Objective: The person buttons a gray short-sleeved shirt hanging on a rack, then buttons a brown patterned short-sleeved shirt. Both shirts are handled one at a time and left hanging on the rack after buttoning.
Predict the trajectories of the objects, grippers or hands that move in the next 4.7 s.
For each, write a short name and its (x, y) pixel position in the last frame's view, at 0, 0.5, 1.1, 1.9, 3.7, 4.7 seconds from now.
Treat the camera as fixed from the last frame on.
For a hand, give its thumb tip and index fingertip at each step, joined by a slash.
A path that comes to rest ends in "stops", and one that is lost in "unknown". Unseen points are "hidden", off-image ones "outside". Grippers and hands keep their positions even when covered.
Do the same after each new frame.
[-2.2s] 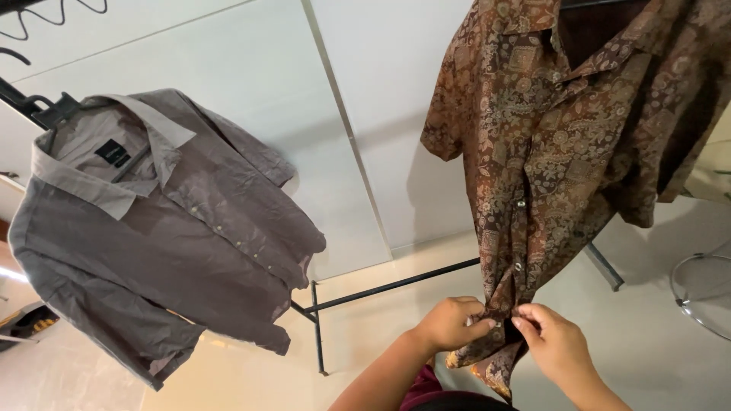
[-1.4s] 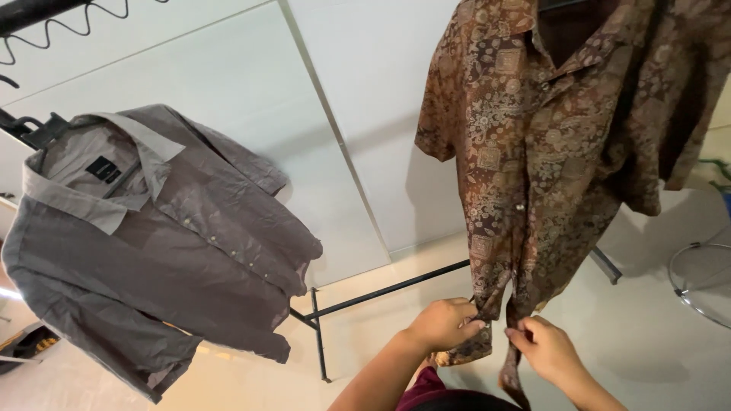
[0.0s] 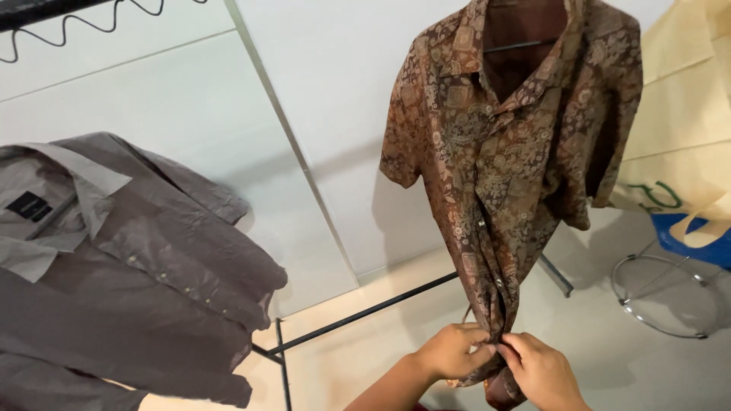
brown patterned shirt on black hanger: (508, 171) (507, 171) (510, 169) (510, 164) (517, 146) (521, 69)
left hand: (493, 349)/(478, 353) (489, 344)/(469, 345) (497, 334)/(474, 336) (494, 327)/(480, 331) (479, 283)/(479, 276) (460, 69)/(471, 52)
right hand: (502, 351)/(503, 342) (501, 345)/(501, 339) (508, 337)/(506, 328) (506, 331)/(508, 316) (504, 242)/(502, 254) (550, 51)/(522, 33)

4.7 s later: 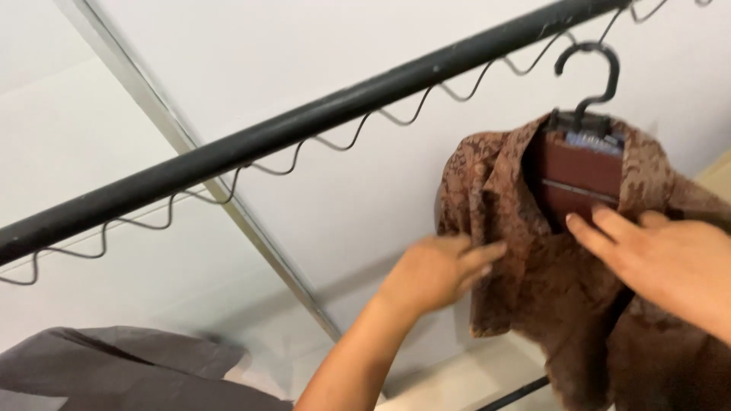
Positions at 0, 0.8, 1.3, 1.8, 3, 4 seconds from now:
brown patterned shirt on black hanger: (583, 280) (585, 268) (587, 267) (563, 241) outside outside
left hand: (488, 271)/(502, 248) (501, 143)/(499, 118) (499, 191)/(474, 141) (506, 216)/(483, 159) outside outside
right hand: (624, 248)/(574, 217) (628, 181)/(623, 129) (615, 196)/(593, 185) (609, 209)/(600, 190) (322, 364)/(312, 369) outside

